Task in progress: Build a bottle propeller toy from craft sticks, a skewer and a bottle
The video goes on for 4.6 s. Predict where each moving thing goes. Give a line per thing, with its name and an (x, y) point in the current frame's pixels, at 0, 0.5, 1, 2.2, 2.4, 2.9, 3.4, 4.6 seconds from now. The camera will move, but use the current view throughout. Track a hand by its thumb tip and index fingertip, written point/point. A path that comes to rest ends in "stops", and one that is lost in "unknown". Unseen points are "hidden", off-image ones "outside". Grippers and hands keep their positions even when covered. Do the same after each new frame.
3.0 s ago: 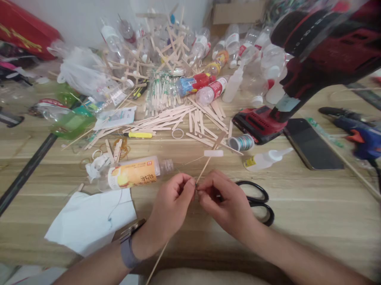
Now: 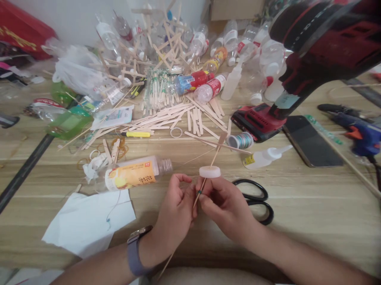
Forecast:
skewer with craft-stick propeller and white cap: (207, 178) (209, 180) (211, 176) (213, 173) (214, 172) (208, 172) stops
thin multicolored string: (200, 192) (201, 197) (204, 192) (205, 188) (205, 186) (200, 184) stops
left hand: (196, 179)/(190, 183) (199, 195)/(193, 197) (202, 200)/(202, 199) (206, 188)/(201, 201) (204, 186)/(204, 196) (199, 185)/(199, 200) (198, 183)/(199, 201) (199, 181)/(199, 195)
right hand: (198, 197)/(207, 203) (203, 198)/(212, 204) (208, 193)/(215, 197) (206, 190)/(214, 195) (206, 187)/(216, 192) (200, 184)/(211, 192) (200, 183)/(208, 180) (200, 178)/(202, 182)

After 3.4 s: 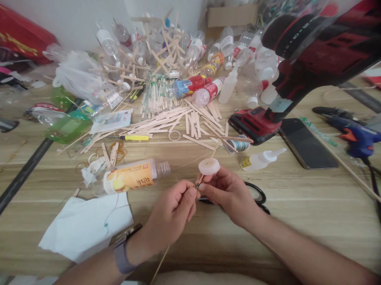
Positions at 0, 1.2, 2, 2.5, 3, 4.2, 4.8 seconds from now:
skewer with craft-stick propeller and white cap: (204, 174) (205, 176) (205, 176) (206, 176) (210, 170) (285, 86) (245, 105)
thin multicolored string: (197, 186) (197, 186) (198, 185) (199, 187) (204, 176) (193, 159) hidden
left hand: (196, 186)/(196, 204) (196, 185)/(197, 199) (199, 184)/(198, 201) (199, 185)/(200, 203) (186, 178)/(194, 176) (167, 159)/(171, 160) (180, 173)/(181, 151)
right hand: (197, 187)/(205, 183) (197, 182)/(200, 185) (200, 183)/(199, 182) (201, 183)/(199, 184) (206, 173)/(205, 174) (253, 106)/(258, 123) (225, 111)/(235, 123)

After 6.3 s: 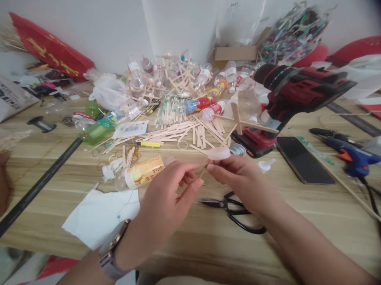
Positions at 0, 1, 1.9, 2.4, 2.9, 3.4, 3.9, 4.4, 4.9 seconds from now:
skewer with craft-stick propeller and white cap: (212, 159) (206, 169) (205, 172) (203, 172) (204, 171) (205, 172) (207, 172) (204, 168) (201, 165)
thin multicolored string: (204, 168) (200, 176) (201, 179) (199, 179) (200, 176) (201, 177) (202, 180) (198, 187) (198, 189)
left hand: (196, 180)/(199, 170) (200, 178)/(201, 177) (203, 180)/(198, 175) (200, 180)/(198, 180) (201, 178)/(202, 179) (201, 177)/(201, 179) (202, 180)/(201, 184) (200, 177)/(195, 183) (199, 176)/(194, 182)
right hand: (205, 166)/(206, 171) (203, 176)/(201, 181) (200, 178)/(200, 177) (199, 178)/(199, 180) (200, 176)/(201, 178) (202, 178)/(201, 177) (202, 178)/(204, 178) (212, 164)/(207, 169) (280, 172)/(290, 169)

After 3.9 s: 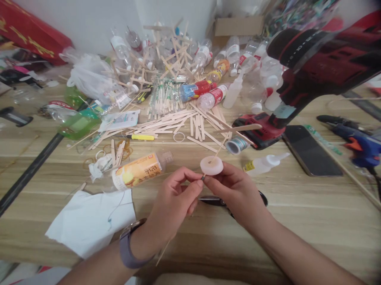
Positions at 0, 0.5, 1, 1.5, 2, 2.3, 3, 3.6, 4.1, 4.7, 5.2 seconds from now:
skewer with craft-stick propeller and white cap: (208, 170) (204, 165) (201, 161) (197, 163) (205, 168) stops
glue bottle with yellow label: (263, 164) (263, 164) (263, 164) (252, 163) (259, 166) (250, 178) (246, 184) (245, 183) (251, 170) (279, 152) (278, 164)
thin multicolored string: (202, 179) (198, 188) (198, 189) (195, 190) (198, 190) (200, 191) stops
left hand: (203, 180)/(201, 184) (200, 176)/(194, 183) (199, 174)/(193, 181) (195, 175)/(192, 181) (200, 180)/(195, 186) (202, 181)/(197, 187) (204, 181)/(198, 186) stops
right hand: (202, 178)/(204, 177) (214, 161)/(208, 166) (294, 168)/(306, 164) (243, 175)/(246, 160) (255, 169)/(251, 158) (243, 188)/(240, 171) (235, 196)/(239, 176) (234, 196)/(238, 175) (250, 176)/(248, 162) (298, 166)/(256, 152) (262, 168)/(263, 157)

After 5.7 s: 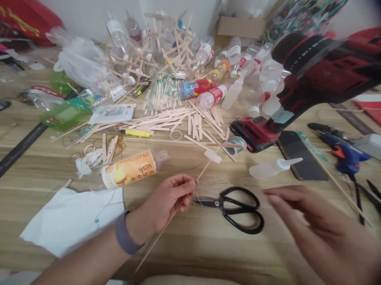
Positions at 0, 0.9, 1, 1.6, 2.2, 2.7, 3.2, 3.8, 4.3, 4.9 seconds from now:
skewer with craft-stick propeller and white cap: (204, 169) (205, 173) (205, 174) (206, 174) (206, 175) (206, 176) (206, 178) (204, 178) stops
left hand: (201, 183)/(194, 188) (202, 184)/(198, 191) (203, 184)/(198, 191) (203, 184)/(198, 196) (203, 184)/(192, 191) (198, 182)/(190, 192) (199, 185)/(187, 194) (197, 184)/(184, 193) (196, 184)/(185, 192) (197, 185)/(189, 189)
right hand: (255, 202)/(252, 198) (197, 184)/(198, 188) (197, 184)/(198, 189) (197, 183)/(200, 190) (199, 185)/(201, 193) (200, 185)/(202, 194) (198, 188)/(201, 197) (199, 188)/(196, 195) (200, 190)/(196, 194) (207, 180)/(209, 201)

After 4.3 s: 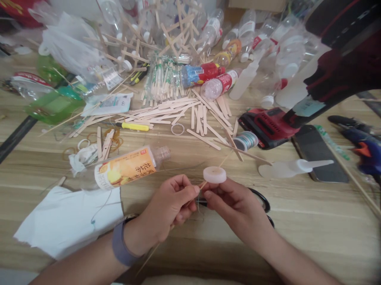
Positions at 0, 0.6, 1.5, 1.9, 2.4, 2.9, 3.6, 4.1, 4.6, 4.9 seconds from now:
skewer with craft-stick propeller and white cap: (207, 181) (207, 180) (210, 184) (211, 183) (211, 184) (212, 184) (217, 180) stops
thin multicolored string: (198, 201) (198, 200) (199, 202) (202, 201) (203, 201) (205, 201) hidden hidden hidden (210, 192)
left hand: (200, 186)/(188, 194) (201, 187)/(192, 191) (204, 191)/(191, 193) (206, 189)/(198, 196) (207, 186)/(199, 199) (208, 188)/(200, 200) (200, 197)/(204, 196) (209, 200)/(208, 195) (205, 195)/(204, 196) (206, 196)/(209, 187)
right hand: (204, 192)/(199, 196) (213, 182)/(215, 205) (206, 189)/(203, 196) (207, 188)/(204, 196) (207, 192)/(203, 194) (206, 192)/(203, 195) (208, 187)/(209, 194) (205, 190)/(211, 193) (210, 189)/(210, 195) (212, 187)/(211, 195)

